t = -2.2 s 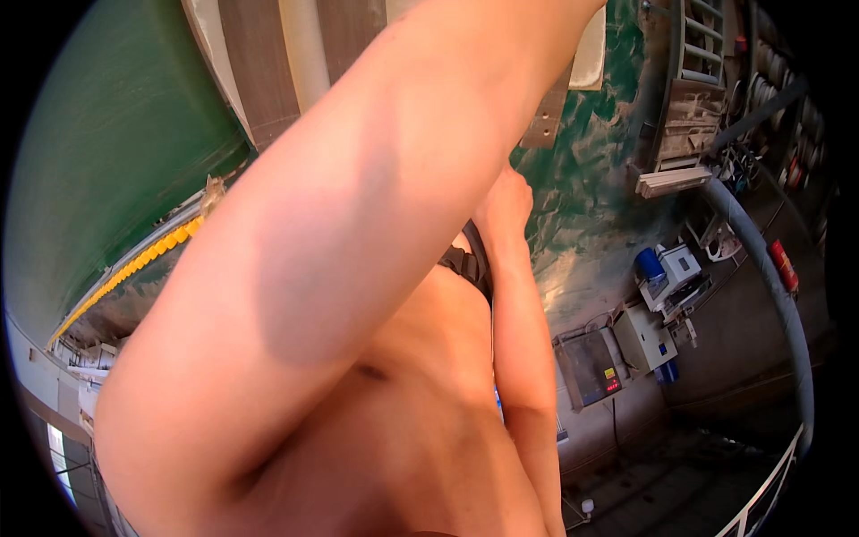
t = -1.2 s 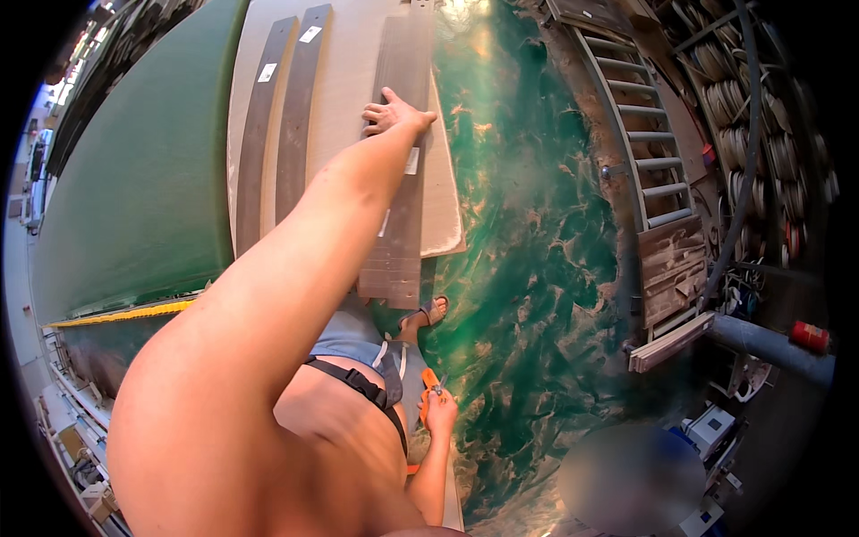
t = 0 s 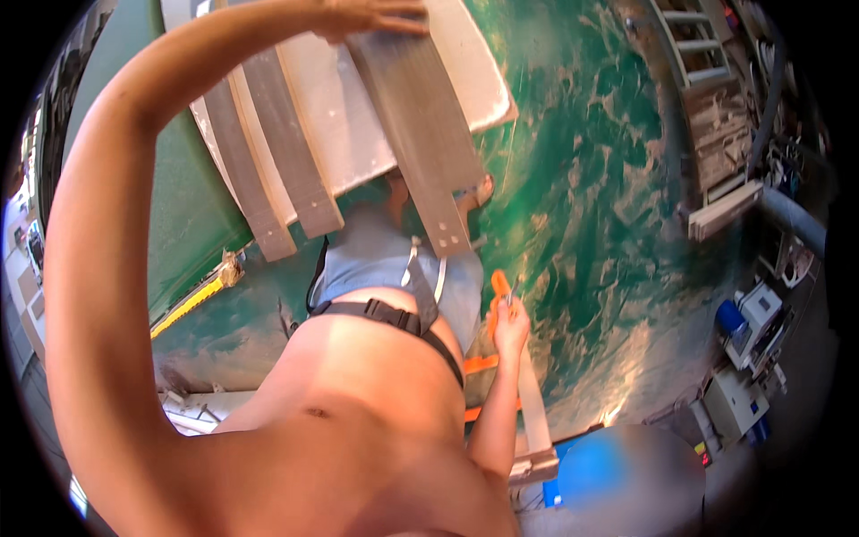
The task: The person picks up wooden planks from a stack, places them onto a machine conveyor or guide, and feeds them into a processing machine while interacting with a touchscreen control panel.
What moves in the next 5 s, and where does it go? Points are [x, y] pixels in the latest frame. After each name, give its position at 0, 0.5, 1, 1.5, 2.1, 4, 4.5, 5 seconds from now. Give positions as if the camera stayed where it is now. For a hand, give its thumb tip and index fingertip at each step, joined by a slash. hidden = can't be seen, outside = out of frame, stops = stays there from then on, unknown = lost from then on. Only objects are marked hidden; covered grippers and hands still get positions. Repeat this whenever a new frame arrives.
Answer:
orange trimmer and snips: [502, 295] [464, 234] [454, 240] [453, 234] [473, 249] [492, 236] [505, 244] [501, 199]
long brown labeled plank: [399, 121] [403, 144] [405, 151] [404, 149] [431, 156] [448, 154] [416, 160] [427, 172]
long brown labeled plank: [436, 107] [441, 108] [440, 120] [440, 121] [488, 117] [514, 109] [472, 124] [496, 128]
left hand: [349, 36]/[431, 29] [434, 20]/outside [435, 19]/outside [434, 19]/outside [471, 8]/outside [498, 15]/outside [468, 38]/outside [491, 45]/[466, 3]
right hand: [504, 302]/[504, 296] [468, 250]/[471, 234] [454, 257]/[459, 248] [455, 244]/[458, 236] [477, 266]/[481, 249] [495, 250]/[504, 241] [509, 261]/[510, 247] [503, 211]/[511, 205]

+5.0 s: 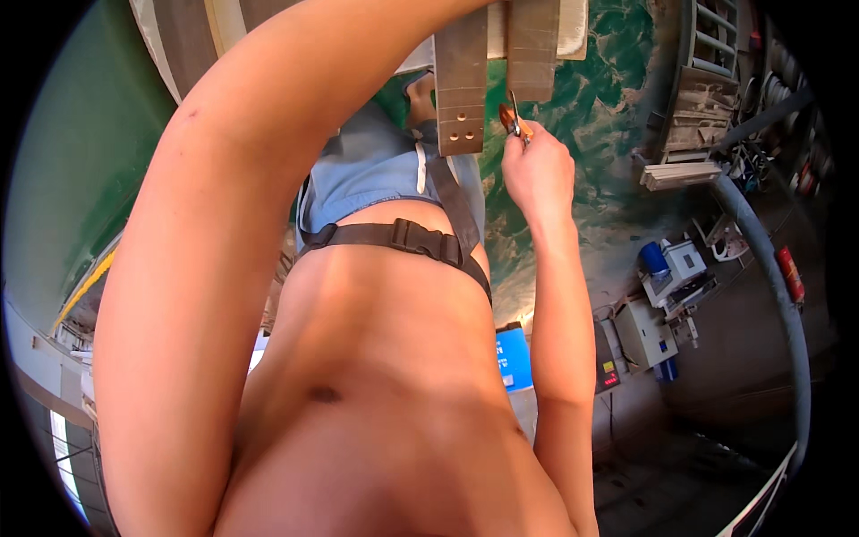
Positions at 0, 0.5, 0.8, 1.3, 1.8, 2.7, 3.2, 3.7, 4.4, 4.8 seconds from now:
orange trimmer and snips: [514, 122] [525, 129] [523, 123] [502, 136] [487, 106] [462, 114] [510, 141] [516, 152] [534, 152] [529, 152]
long brown labeled plank: [460, 74] [460, 74] [460, 74] [455, 70] [428, 27] outside outside outside outside outside
long brown labeled plank: [533, 48] [522, 47] [516, 47] [505, 46] [467, 25] outside outside outside outside outside
right hand: [517, 138]/[520, 131] [527, 145]/[535, 137] [523, 141]/[531, 135] [509, 151]/[508, 142] [486, 126]/[487, 126] [470, 126]/[465, 119] [518, 152]/[514, 152] [522, 151]/[518, 149] [538, 149]/[534, 146] [536, 157]/[536, 155]

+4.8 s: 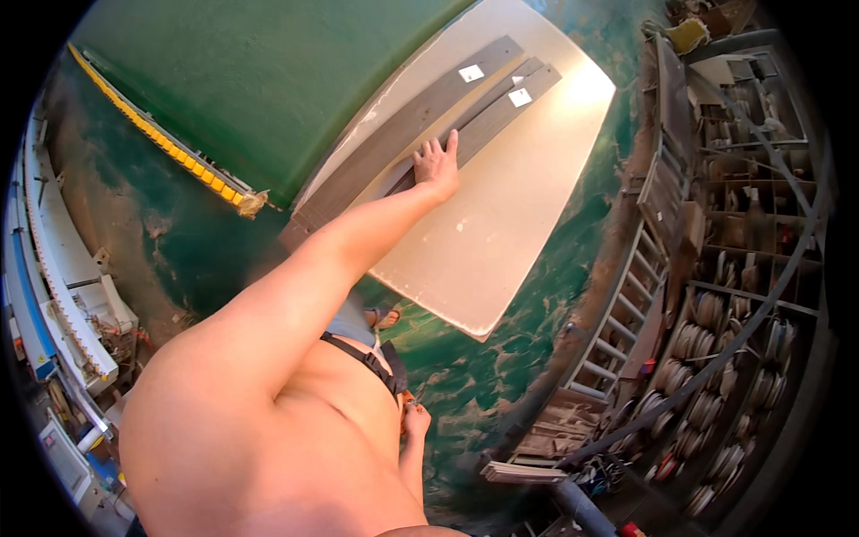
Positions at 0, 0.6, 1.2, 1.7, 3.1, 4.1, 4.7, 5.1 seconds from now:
orange trimmer and snips: [407, 399] [445, 382] [480, 366] [468, 337] [202, 449] [192, 488] [147, 465] [143, 478]
long brown labeled plank: [389, 138] [369, 135] [388, 181] [384, 266] [234, 502] [215, 519] hidden hidden
long brown labeled plank: [463, 121] [423, 113] [400, 178] [389, 264] [235, 503] [216, 517] hidden hidden
long brown labeled plank: [429, 158] [422, 122] [416, 169] [399, 241] [241, 467] [226, 483] hidden hidden
long brown labeled plank: [432, 166] [419, 131] [421, 169] [401, 250] [242, 473] [225, 491] [222, 481] [227, 490]
left hand: [454, 179]/[455, 134] [420, 152]/[421, 104] [422, 172]/[421, 124] [409, 273]/[378, 242] [285, 504]/[267, 486] [264, 524]/[270, 511] stops
right hand: [411, 404]/[411, 404] [407, 397]/[406, 399] [480, 366]/[479, 366] [474, 332]/[466, 324] [198, 427]/[196, 419] [186, 474]/[190, 469] [136, 458]/[141, 459] [140, 457]/[133, 451]

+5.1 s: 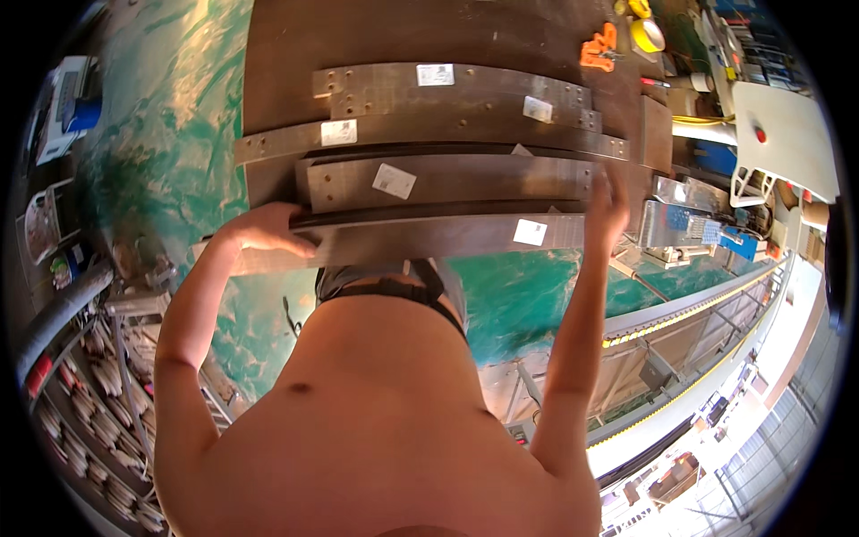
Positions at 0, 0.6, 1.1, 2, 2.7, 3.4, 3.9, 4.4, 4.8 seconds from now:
long brown labeled plank: [409, 240] [397, 234] [418, 226] [422, 232] hidden hidden hidden hidden [418, 224]
long brown labeled plank: [429, 132] [429, 132] [465, 115] [428, 221] [439, 220] [455, 212] [460, 207] [457, 214] [410, 197]
short brown drilled plank: [450, 78] [450, 78] [450, 78] [450, 78] [472, 72] [506, 94] [489, 155] [467, 164] [467, 164]
short brown drilled plank: [459, 103] [459, 103] [459, 103] [459, 103] [459, 103] [503, 106] [471, 157] [454, 159] [454, 159]
left hand: [311, 259]/[313, 225] [290, 205]/[273, 161] [263, 136]/[260, 102] [266, 214]/[256, 183] [429, 79]/[432, 50] [449, 107]/[454, 76] [432, 164]/[444, 126] [252, 139]/[229, 118] [191, 207]/[194, 204]
right hand: [601, 179]/[614, 169] [522, 235]/[531, 231] [513, 230]/[528, 227] [585, 230]/[604, 226] [428, 239]/[447, 200] [420, 229]/[442, 193] [418, 231]/[441, 195] [602, 254]/[618, 260] [601, 219]/[602, 199]

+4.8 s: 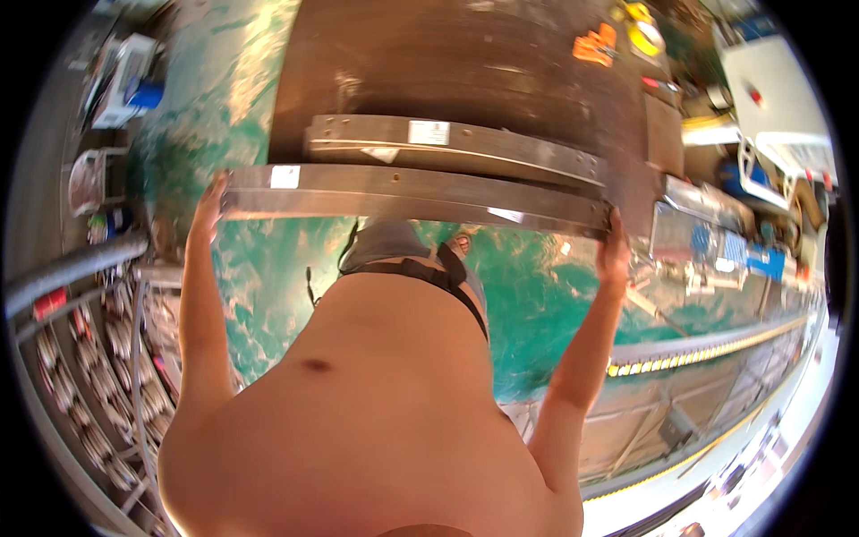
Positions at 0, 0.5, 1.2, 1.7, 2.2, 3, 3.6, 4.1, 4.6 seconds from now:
long brown labeled plank: [416, 209] hidden hidden [429, 108] [437, 130] hidden hidden hidden hidden
long brown labeled plank: [413, 187] [402, 208] [399, 227] [429, 93] [441, 106] hidden hidden hidden hidden
brown plank with drilled ends: hidden hidden hidden hidden hidden [591, 508] [591, 508] [533, 516] [629, 491]
left hand: [224, 173]/[229, 176] [230, 205]/[237, 191] [198, 193]/[210, 189] [237, 101]/[250, 109] [241, 103]/[250, 113] [365, 239]/[356, 235] [503, 313]/[506, 294] [545, 389]/[545, 377] [670, 475]/[683, 453]
right hand: [611, 226]/[612, 206] [614, 217]/[609, 211] [647, 234]/[638, 227] [636, 107]/[632, 113] [628, 121]/[627, 133] [438, 425]/[437, 428] [528, 503]/[518, 508] [522, 509]/[505, 511] [593, 490]/[616, 492]

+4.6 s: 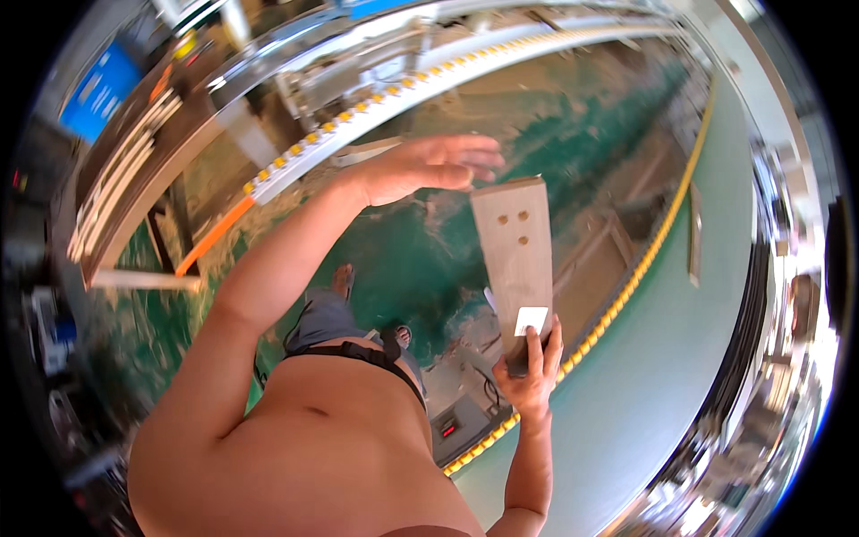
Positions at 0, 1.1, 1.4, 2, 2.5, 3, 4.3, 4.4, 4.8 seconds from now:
brown plank with drilled ends: [523, 295] [341, 125] [355, 129] [328, 123] [327, 116] [366, 122] [354, 111] [347, 104] [367, 79]
left hand: [473, 171]/[491, 145] [293, 96]/[304, 98] [308, 118]/[320, 121] [274, 117]/[284, 118] [239, 98]/[263, 98] [273, 152]/[266, 160] [315, 83]/[324, 93] [313, 82]/[321, 92] [335, 75]/[340, 88]
right hand: [512, 359]/[533, 324] [337, 144]/[323, 109] [350, 145]/[332, 115] [355, 128]/[356, 107] [364, 112]/[373, 111] [374, 109]/[386, 116] [334, 70]/[339, 89] [334, 72]/[337, 91] [352, 63]/[359, 81]

